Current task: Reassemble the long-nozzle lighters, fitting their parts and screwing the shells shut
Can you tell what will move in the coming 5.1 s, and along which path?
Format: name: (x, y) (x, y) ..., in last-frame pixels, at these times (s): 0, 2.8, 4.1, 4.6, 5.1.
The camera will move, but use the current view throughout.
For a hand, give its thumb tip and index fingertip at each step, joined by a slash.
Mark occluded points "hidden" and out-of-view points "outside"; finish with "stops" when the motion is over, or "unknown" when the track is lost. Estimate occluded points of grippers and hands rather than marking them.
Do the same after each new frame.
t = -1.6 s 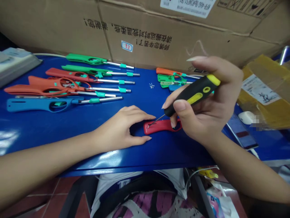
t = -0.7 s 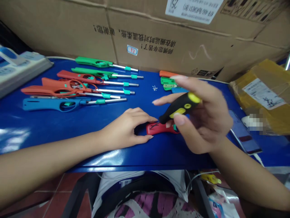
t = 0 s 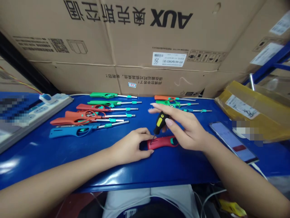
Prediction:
black and yellow screwdriver: (159, 124) (167, 131) (160, 127) (160, 130) (157, 128)
red long-nozzle lighter: (168, 142) (166, 143) (166, 142) (158, 144) (163, 142)
right hand: (165, 124)/(151, 108) (163, 130)/(156, 119) (162, 129)/(152, 114) (156, 137)/(149, 119) (159, 132)/(148, 117)

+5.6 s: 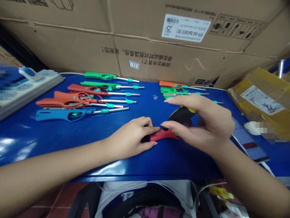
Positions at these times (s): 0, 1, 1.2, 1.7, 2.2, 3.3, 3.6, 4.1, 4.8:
black and yellow screwdriver: (178, 117) (174, 118) (168, 116) (166, 115) (168, 119) (171, 112) (155, 110) stops
red long-nozzle lighter: (169, 134) (168, 134) (169, 133) (168, 133) (166, 134) (149, 132) (153, 120) (149, 107) (155, 116)
left hand: (156, 142)/(160, 136) (155, 142)/(157, 137) (155, 142)/(157, 137) (155, 143)/(157, 137) (155, 141)/(157, 137) (135, 131)/(134, 127) (141, 124)/(136, 122) (136, 112)/(131, 111) (145, 121)/(141, 119)
right hand: (168, 123)/(164, 99) (163, 122)/(159, 102) (170, 119)/(160, 89) (168, 116)/(160, 95) (166, 125)/(157, 102) (169, 117)/(168, 114) (180, 109)/(178, 110) (189, 114)/(184, 112) (173, 119)/(167, 117)

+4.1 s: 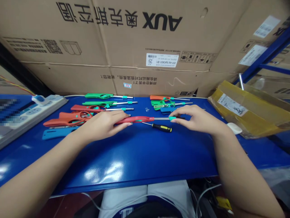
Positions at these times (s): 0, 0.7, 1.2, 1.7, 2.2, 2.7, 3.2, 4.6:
red long-nozzle lighter: (140, 119) (145, 126) (144, 128) (145, 129) (143, 125) (145, 106) (163, 96) (164, 96)
left hand: (130, 124)/(126, 124) (138, 131)/(135, 130) (137, 133)/(140, 128) (140, 130)/(138, 138) (138, 130)/(140, 126) (138, 110)/(139, 106) (159, 99)/(158, 94) (163, 109)/(162, 106)
right hand: (172, 122)/(169, 120) (160, 127)/(156, 126) (160, 128)/(158, 127) (158, 128)/(158, 129) (156, 126)/(155, 125) (155, 127)/(151, 120) (161, 126)/(157, 125) (165, 125)/(161, 124)

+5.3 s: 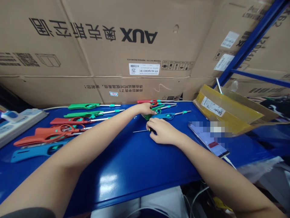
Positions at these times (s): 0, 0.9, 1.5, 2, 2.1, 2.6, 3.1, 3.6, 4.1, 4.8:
blue long-nozzle lighter: (167, 116) (155, 118) (158, 118) (159, 118) (163, 117) (170, 117) (160, 117) stops
green lighter shell cover: (155, 108) (154, 105) (129, 106) (128, 147) (130, 151) (134, 154) (136, 158) (128, 134) (127, 137) (111, 126)
green lighter shell base: (150, 115) (154, 108) (130, 111) (127, 153) (129, 157) (134, 150) (128, 156) (128, 156) (128, 156) (136, 139)
metal nozzle with wires: (169, 106) (169, 104) (97, 136) (147, 132) (149, 134) (151, 133) (164, 149) (164, 149) (160, 144) (156, 139)
lighter fuel tank: hidden hidden hidden hidden hidden hidden hidden (117, 155) (117, 155) (125, 138)
teal lighter trigger: hidden hidden hidden hidden hidden hidden hidden (134, 153) (134, 153) (141, 138)
left hand: (156, 114)/(154, 112) (153, 109)/(152, 106) (128, 113)/(129, 111) (124, 153)/(130, 147) (125, 156)/(132, 151) (126, 156)/(135, 150) (127, 159)/(137, 153) (125, 142)/(126, 143) (122, 143)/(125, 134) (108, 134)/(105, 131)
right hand: (152, 132)/(149, 132) (154, 121)/(157, 119) (156, 121)/(156, 115) (159, 121)/(158, 117) (162, 120)/(161, 115) (174, 117)/(168, 115) (165, 111)/(164, 108) (150, 138)/(148, 140) (141, 145)/(142, 143) (144, 146)/(144, 138)

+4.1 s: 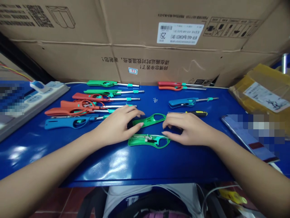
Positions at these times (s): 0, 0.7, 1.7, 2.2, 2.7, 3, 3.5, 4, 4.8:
green lighter shell cover: (149, 121) (134, 105) (155, 147) stops
green lighter shell base: (150, 140) (157, 124) (152, 126) (152, 123) (152, 119) stops
metal nozzle with wires: (186, 134) (179, 127) (170, 126) (173, 126) (162, 131) (173, 128) (177, 126) (178, 131) (179, 130)
lighter fuel tank: (139, 139) (147, 122) (141, 124) (142, 127) (145, 132) (142, 131) (146, 133) (142, 133) (142, 132)
teal lighter trigger: (157, 139) (163, 124) (159, 126) (165, 128) (160, 129) (166, 128) (161, 128) (162, 128) (164, 128)
left hand: (143, 126)/(146, 117) (131, 115)/(127, 111) (145, 126)/(147, 123) (148, 129)/(150, 127) (146, 134)/(149, 131) (143, 133)/(145, 131) (146, 132)/(150, 129) (147, 136)/(147, 131) (146, 135)/(148, 133)
right hand: (165, 132)/(165, 129) (166, 132)/(166, 124) (162, 132)/(165, 129) (163, 132)/(159, 127) (164, 131)/(166, 136) (166, 132)/(164, 131) (167, 130)/(169, 130) (162, 131)/(159, 128) (167, 133)/(170, 133)

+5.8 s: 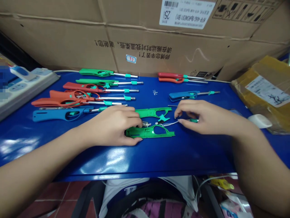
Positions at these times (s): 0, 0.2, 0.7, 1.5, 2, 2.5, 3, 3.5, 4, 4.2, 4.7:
metal nozzle with wires: (191, 121) (190, 121) (186, 123) (181, 127) (180, 127) (176, 128) (175, 129) (176, 129) (174, 130) (173, 130) (172, 127)
left hand: (141, 138)/(141, 129) (140, 138)/(140, 130) (140, 137)/(140, 130) (144, 140)/(144, 130) (143, 139)/(144, 130) (143, 140)/(145, 130) (144, 140)/(146, 131) (144, 138)/(146, 130) (144, 137)/(147, 131) (143, 135)/(145, 128) (147, 132)/(148, 128)
right hand: (179, 122)/(177, 120) (186, 125)/(184, 123) (178, 127)/(182, 124) (176, 131)/(175, 135) (175, 129)/(173, 131) (171, 129)/(173, 130) (171, 131)/(175, 131) (170, 131)/(173, 130) (168, 132)/(175, 133) (168, 132)/(174, 132) (166, 132)/(164, 130)

